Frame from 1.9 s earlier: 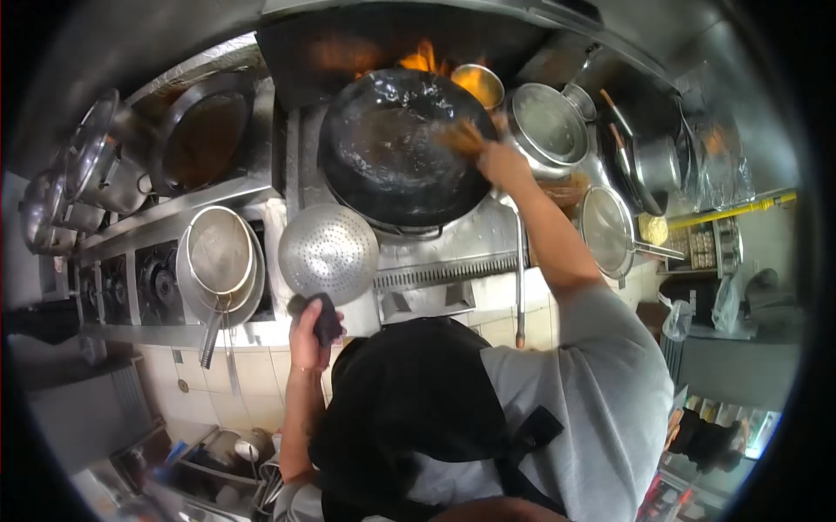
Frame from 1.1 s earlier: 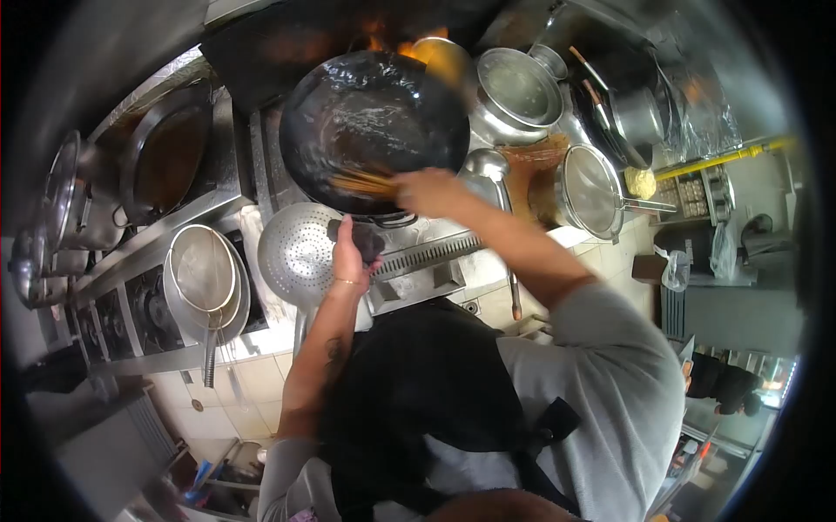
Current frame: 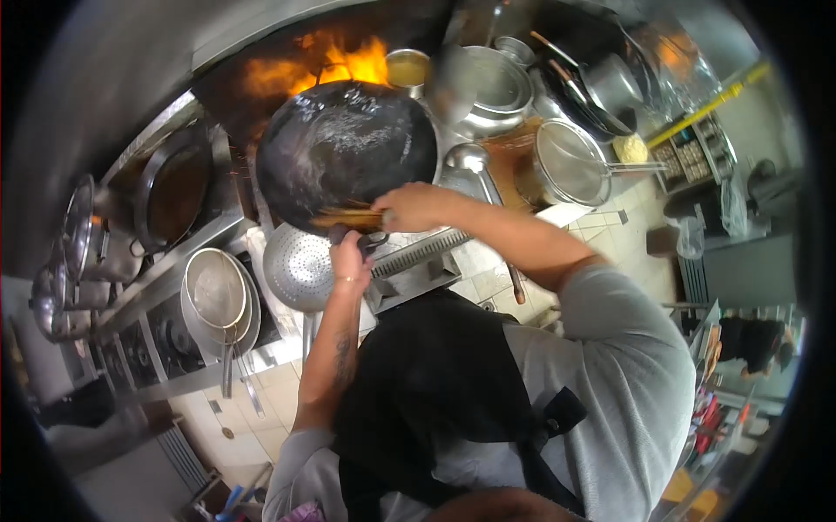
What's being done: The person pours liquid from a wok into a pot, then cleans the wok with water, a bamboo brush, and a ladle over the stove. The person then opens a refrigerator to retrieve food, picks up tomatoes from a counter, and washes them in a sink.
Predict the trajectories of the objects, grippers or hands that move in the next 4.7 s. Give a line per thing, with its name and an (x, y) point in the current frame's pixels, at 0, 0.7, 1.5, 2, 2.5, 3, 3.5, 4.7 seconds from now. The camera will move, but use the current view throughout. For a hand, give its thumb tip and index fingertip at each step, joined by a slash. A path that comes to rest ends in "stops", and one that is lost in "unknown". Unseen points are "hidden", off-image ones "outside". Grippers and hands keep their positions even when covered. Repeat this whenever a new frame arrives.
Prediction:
large black wok: (347, 159) (357, 121) (352, 149) (356, 144) stops
bamboo wok brush: (355, 218) (511, 203) (469, 218) stops
long-handled metal ladle: (489, 202) (489, 202) (517, 143) (505, 119) (533, 133) (509, 123) (515, 210) (494, 215)
small dark cloth: (347, 236) (333, 187) (326, 236) (351, 213) (339, 272) hidden hidden hidden
left hand: (356, 223)/(361, 228) (361, 184)/(360, 190) (348, 234)/(336, 229) (370, 204)/(373, 211) (356, 260)/(354, 264) (375, 286)/(347, 267) (481, 205)/(482, 190) (474, 235)/(466, 231)
right hand: (388, 220)/(377, 202) (525, 237)/(529, 215) (516, 200)/(523, 186) (512, 132)/(515, 131) (539, 178)/(548, 154) (526, 145)/(526, 140) (556, 260)/(548, 233) outside

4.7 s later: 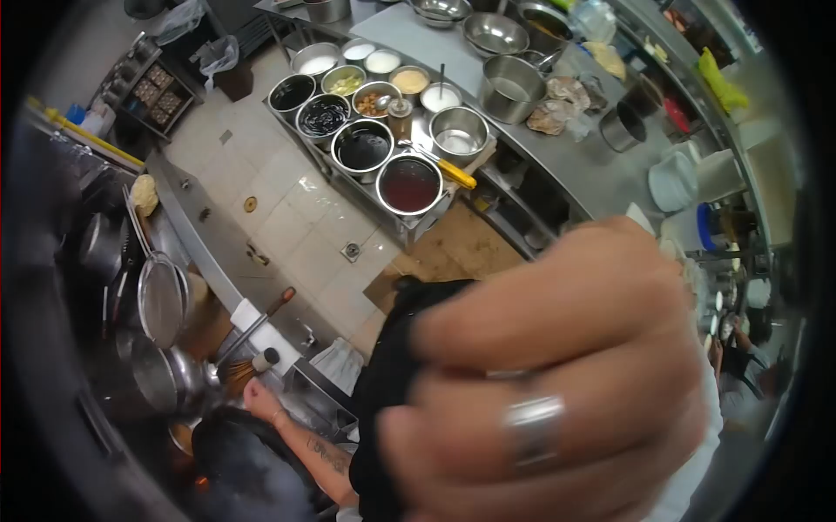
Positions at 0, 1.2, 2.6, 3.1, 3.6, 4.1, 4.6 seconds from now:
clear plastic bag of dark food: (594, 99) (584, 96) (629, 123) hidden hidden hidden hidden
left hand: (252, 377)/(255, 380) (426, 327)/(421, 332) (424, 356)/(424, 358) (422, 349)/(421, 350) (398, 378)/(391, 374) (357, 402)/(353, 402) (330, 437)/(327, 438)
right hand: (461, 514)/(464, 477) (585, 76)/(589, 78) (653, 105)/(645, 101) (567, 153)/(564, 148) (465, 248)/(460, 243) (274, 324)/(267, 321) (223, 391)/(211, 399)

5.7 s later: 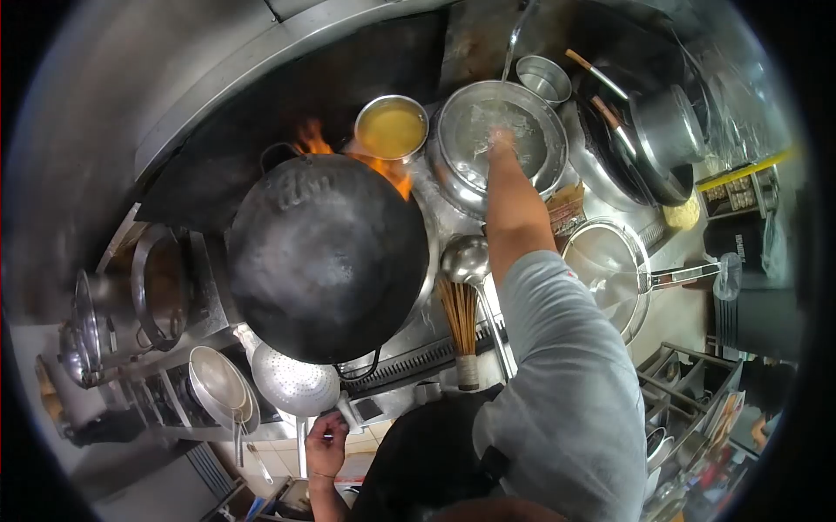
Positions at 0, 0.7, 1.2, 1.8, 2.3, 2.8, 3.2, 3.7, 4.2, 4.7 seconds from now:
long-handled metal ladle: (486, 307) (486, 307) (486, 307) (500, 305) (188, 328) (188, 324) (223, 330) (384, 302) (424, 322) (424, 322)
left hand: (344, 424)/(339, 413) (344, 432)/(339, 421) (309, 449)/(304, 436) (326, 458)/(319, 445) (309, 476)/(302, 463) (284, 473)/(277, 462) (285, 472)/(278, 460) (335, 463)/(330, 452) (383, 469)/(379, 456) (430, 469)/(433, 454)
right hand: (491, 115)/(486, 112) (477, 158)/(486, 157) (507, 343)/(516, 333) (491, 395)/(500, 391) (210, 394)/(190, 364) (195, 379)/(185, 351) (253, 428)/(229, 383) (432, 388)/(415, 358) (464, 408)/(467, 399) (510, 388)/(506, 375)

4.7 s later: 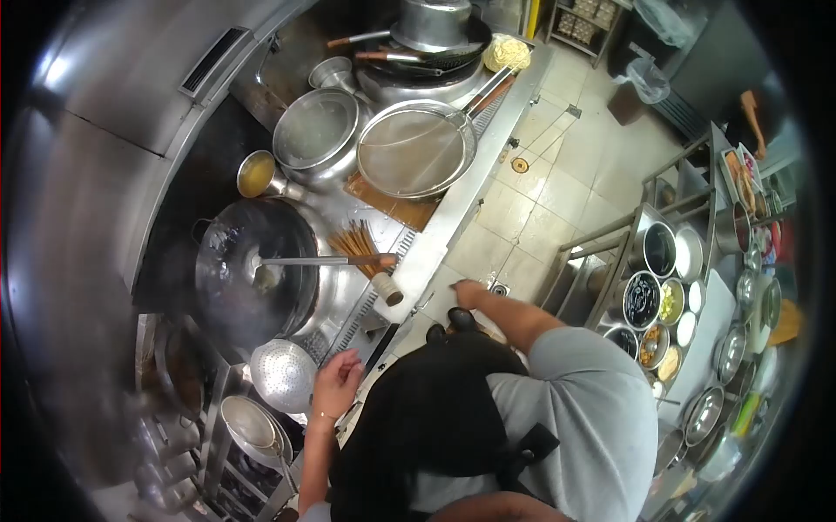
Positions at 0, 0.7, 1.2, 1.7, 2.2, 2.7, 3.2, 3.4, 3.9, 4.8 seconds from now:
left hand: (360, 364)/(355, 349) (484, 190)/(483, 176) (633, 74)/(633, 70) (655, 37)/(657, 38) (644, 63)/(644, 65) (646, 61)/(644, 63) (701, 87)/(701, 90) (718, 106)/(718, 109) (752, 142)/(751, 145) (775, 197)/(773, 197)
right hand: (460, 291)/(454, 284) (558, 223)/(557, 211) (646, 144)/(645, 136) (642, 200)/(639, 206) (674, 155)/(673, 160) (747, 134)/(751, 135) (753, 149)/(758, 159) (766, 155)/(771, 162) (787, 178)/(790, 183) (778, 245)/(776, 251)

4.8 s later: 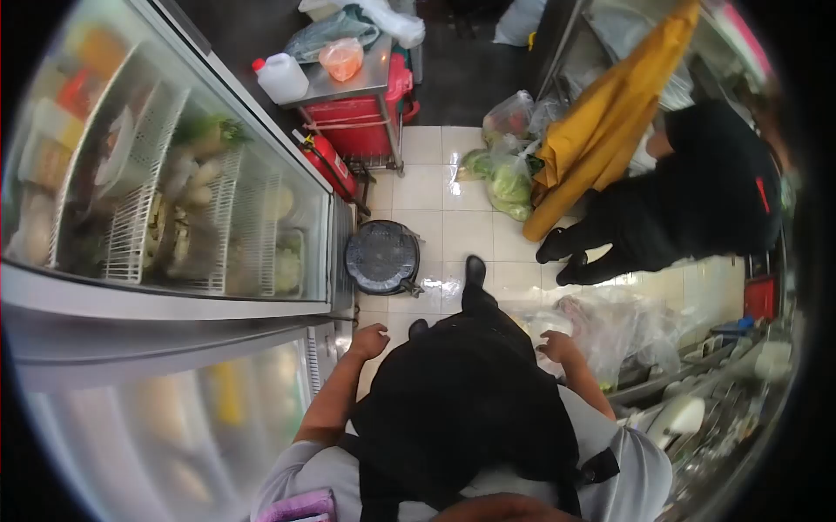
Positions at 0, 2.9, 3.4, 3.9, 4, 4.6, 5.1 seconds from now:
glass refrigerator door: (176, 176) (156, 189) (181, 121) (223, 456) (224, 477) (222, 484) (325, 433)
white square dish with roasted meat: hidden (118, 130) (118, 130) (118, 130) (118, 130) (110, 135) (228, 236)
left hand: (386, 334)/(383, 328) (198, 16)/(187, 20) outside (527, 244)/(567, 355) (532, 356)/(546, 425) (539, 500)/(540, 517) (525, 463)/(569, 485)
right hand: (538, 343)/(543, 331) (476, 91)/(471, 92) (447, 98)/(441, 99) (352, 128)/(341, 134) (289, 116)/(274, 121) (137, 103)/(135, 101) (224, 181)/(222, 181)

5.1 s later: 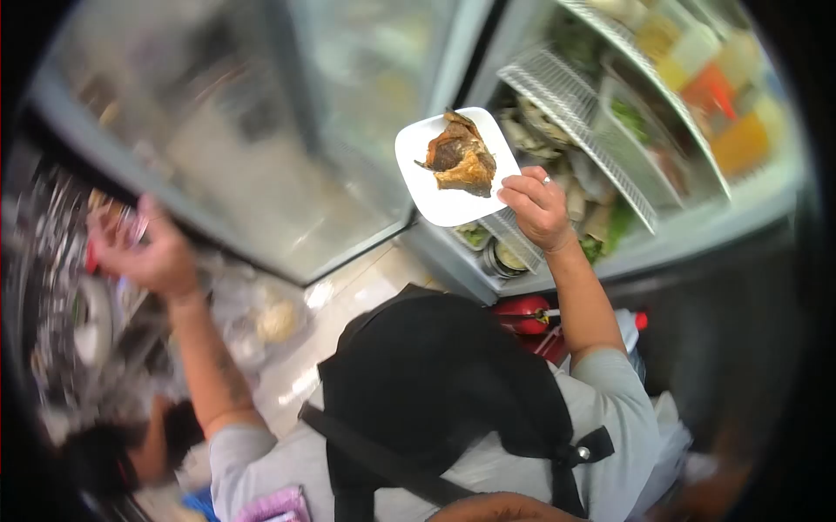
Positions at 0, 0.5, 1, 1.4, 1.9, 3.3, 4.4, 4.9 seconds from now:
glass refrigerator door: (268, 124) (268, 124) (481, 29) (459, 71) outside (428, 7) (434, 77) (419, 63)
white square dish with roasted meat: (457, 166) (492, 174) (193, 248) (108, 163) (130, 108) hidden hidden hidden
left hand: (147, 203)/(115, 204) (490, 225)/(483, 211) (207, 275)/(211, 265) (109, 185)/(119, 180) (134, 107)/(144, 106) (337, 48)/(312, 41) (302, 77)/(292, 82) (312, 64)/(297, 75)
right hand: (510, 195)/(507, 190) (557, 169)/(556, 148) (460, 151)/(455, 118) (464, 159)/(473, 132) (431, 105)/(431, 74) (697, 84)/(701, 82) (688, 82)/(692, 80) (687, 83)/(692, 81)

